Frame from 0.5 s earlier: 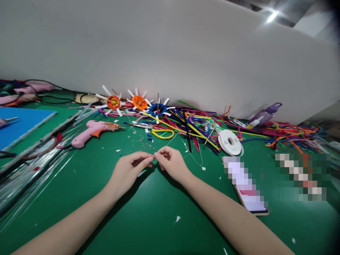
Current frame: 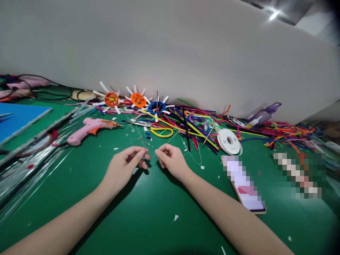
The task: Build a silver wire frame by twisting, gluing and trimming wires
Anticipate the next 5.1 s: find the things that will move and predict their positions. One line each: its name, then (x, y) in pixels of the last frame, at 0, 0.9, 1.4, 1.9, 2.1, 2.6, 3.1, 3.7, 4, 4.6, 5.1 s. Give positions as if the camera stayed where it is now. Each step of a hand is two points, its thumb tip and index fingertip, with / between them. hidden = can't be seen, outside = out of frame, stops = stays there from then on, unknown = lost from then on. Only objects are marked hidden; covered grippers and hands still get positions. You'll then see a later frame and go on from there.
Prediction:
twisted silver wire: (151, 154) (148, 157) (148, 159) (149, 158) (149, 158) (157, 151) (159, 161) (157, 166) (157, 167) (157, 167) (156, 163)
U-shaped silver wire: (197, 161) (197, 161) (197, 161) (197, 161) (197, 161) (197, 161) (197, 161) (197, 161) (198, 162) (199, 163) (204, 130)
left hand: (146, 151)/(148, 151) (145, 153)/(146, 159) (146, 154)/(147, 163) (147, 154)/(149, 162) (146, 154)/(149, 161) (150, 163)/(152, 157) (155, 172)/(160, 168) (152, 188)/(164, 184) (151, 189)/(164, 185) (151, 189)/(164, 185) (151, 176)/(159, 173)
right hand: (155, 151)/(158, 156) (150, 164)/(150, 160) (150, 164)/(150, 161) (150, 161)/(152, 158) (150, 161)/(152, 158) (157, 148)/(156, 153) (160, 147)/(159, 149) (156, 152)/(156, 152) (177, 132)/(175, 132) (200, 148)/(204, 152) (206, 123)/(204, 129)

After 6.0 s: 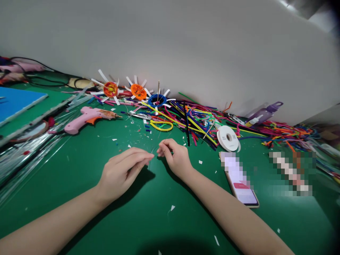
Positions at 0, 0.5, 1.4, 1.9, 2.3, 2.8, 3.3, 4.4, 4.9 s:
twisted silver wire: (153, 155) (153, 154) (145, 151) (140, 152) (140, 152) (140, 153) stops
left hand: (144, 160)/(153, 159) (144, 160)/(152, 158) (135, 146)/(141, 143) (131, 138)/(134, 136) (132, 137)/(135, 136) (133, 138)/(136, 137) (133, 139)/(136, 138) (135, 143)/(139, 141) (135, 143)/(139, 142)
right hand: (161, 145)/(159, 149) (162, 145)/(159, 150) (160, 151)/(158, 151) (158, 154)/(157, 154) (157, 156)/(156, 155) (158, 155)/(156, 155) (158, 154)/(157, 155) stops

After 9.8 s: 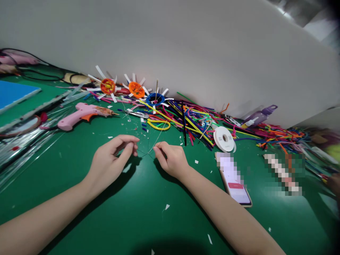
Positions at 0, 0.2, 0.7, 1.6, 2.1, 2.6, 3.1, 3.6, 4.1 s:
twisted silver wire: (140, 154) (140, 154) (153, 178) (152, 163) (148, 160) (150, 165) (150, 164) (150, 165) (151, 168)
U-shaped silver wire: (153, 147) (153, 148) (159, 142) (158, 166) (145, 166) (148, 162) (148, 154) (148, 155) (148, 159)
left hand: (134, 144)/(138, 143) (133, 145)/(137, 142) (149, 179)/(159, 179) (148, 153)/(149, 162) (146, 149)/(146, 153) (143, 145)/(144, 149) (138, 141)/(139, 144) stops
right hand: (155, 150)/(154, 150) (158, 147)/(156, 150) (167, 144)/(166, 149) (162, 141)/(162, 148) (157, 142)/(156, 148) (153, 147)/(149, 152) (159, 138)/(156, 146) (158, 140)/(156, 148) (161, 137)/(156, 144)

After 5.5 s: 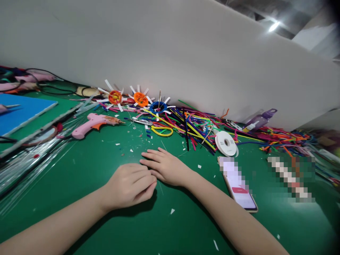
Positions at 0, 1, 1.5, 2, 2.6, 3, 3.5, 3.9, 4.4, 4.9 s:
twisted silver wire: (161, 186) (161, 175) stops
U-shaped silver wire: (164, 147) (173, 165) stops
long thin silver wire: hidden hidden hidden (78, 167) (141, 159) (161, 150) (166, 144) (151, 132) (156, 145) (157, 148)
right hand: (149, 173)/(141, 163) (164, 155)/(157, 153) (164, 155)/(158, 154) (163, 156)/(158, 156) (159, 160)/(153, 153) (180, 135)/(174, 141) (197, 128)/(190, 133) (188, 132)/(185, 132) (175, 139)/(167, 134) (171, 130)/(168, 131)

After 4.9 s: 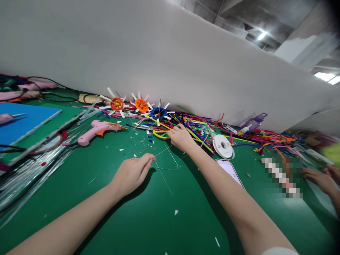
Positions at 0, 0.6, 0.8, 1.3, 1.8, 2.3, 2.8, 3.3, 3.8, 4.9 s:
long thin silver wire: (161, 152) (164, 154) (164, 155) (164, 155) (163, 156) (148, 148) (146, 146) (149, 150) (133, 136) (132, 142)
red and yellow scissors: (156, 131) (162, 127) (167, 124) (195, 105) (206, 122) (205, 124) (208, 131) (180, 157) (169, 167) (165, 172)
green pipe cleaner: hidden (171, 128) (174, 127) (191, 120) (190, 122) (194, 126) hidden hidden hidden hidden
left hand: (151, 162)/(154, 161) (152, 163)/(156, 163) (152, 164)/(155, 164) (152, 164)/(156, 164) (152, 163)/(156, 164) (145, 153)/(148, 154) (144, 152)/(147, 153) (148, 157)/(153, 154) (131, 141)/(133, 136) (132, 140)/(133, 145)
right hand: (172, 135)/(169, 136) (171, 126)/(174, 129) (176, 122)/(179, 128) (208, 109)/(203, 119) (220, 117)/(218, 126) (224, 124)/(221, 133) (227, 140)/(221, 153) (210, 166)/(209, 183) (195, 163)/(198, 177) (191, 166)/(195, 180)

